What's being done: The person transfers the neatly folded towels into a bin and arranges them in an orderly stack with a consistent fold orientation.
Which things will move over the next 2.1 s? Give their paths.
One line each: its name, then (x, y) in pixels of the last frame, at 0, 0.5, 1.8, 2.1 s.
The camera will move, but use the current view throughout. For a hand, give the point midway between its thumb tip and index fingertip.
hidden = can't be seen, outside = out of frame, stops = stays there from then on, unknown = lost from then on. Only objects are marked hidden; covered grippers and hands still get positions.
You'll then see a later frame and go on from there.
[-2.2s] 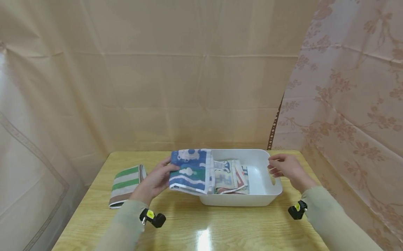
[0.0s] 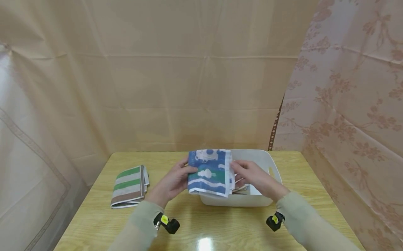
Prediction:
blue patterned towel: (210, 172) (211, 173) (215, 175) (218, 173)

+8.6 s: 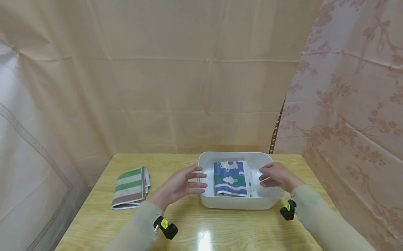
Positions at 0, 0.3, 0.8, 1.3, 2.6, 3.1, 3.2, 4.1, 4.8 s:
left hand: (201, 167) (192, 170) (181, 174) (173, 176) (154, 178) (148, 178) (146, 177) (130, 180) (119, 183)
right hand: (261, 171) (267, 168) (272, 167) (275, 168) (278, 171) stops

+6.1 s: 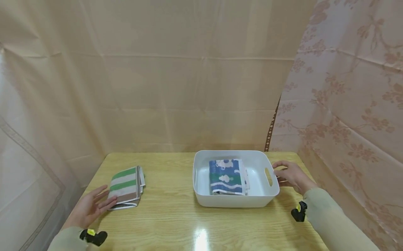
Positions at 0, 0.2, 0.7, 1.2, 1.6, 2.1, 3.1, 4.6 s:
green, white and brown striped towel: (125, 187) (127, 187) (131, 187) (133, 188) (136, 187) (137, 186) (133, 192) (134, 194)
left hand: (107, 185) (110, 187) (116, 194) (122, 194) (127, 196) (129, 195) (125, 199) (124, 196)

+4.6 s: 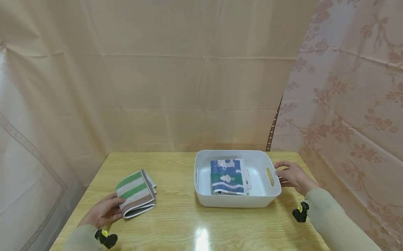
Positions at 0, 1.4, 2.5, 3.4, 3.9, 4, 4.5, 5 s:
green, white and brown striped towel: (135, 194) (137, 195) (148, 190) (155, 193) (160, 198) (160, 199) (165, 202) (168, 204)
left hand: (125, 196) (127, 195) (138, 187) (147, 185) (151, 190) (152, 190) (157, 192) (161, 195)

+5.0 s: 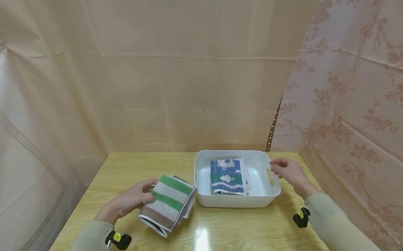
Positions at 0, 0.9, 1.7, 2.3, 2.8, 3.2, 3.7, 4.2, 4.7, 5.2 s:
green, white and brown striped towel: (167, 204) (178, 212) (190, 212) (195, 208) (197, 207) (201, 208) (204, 210) (205, 207) (207, 205) (209, 205)
left hand: (160, 195) (170, 201) (182, 204) (187, 202) (189, 200) (192, 203) (194, 206) (194, 203) (197, 197) (205, 192)
right hand: (271, 166) (246, 172) (228, 180) (218, 188) (214, 193) (213, 195) (215, 204) (217, 201) (221, 195) (220, 193)

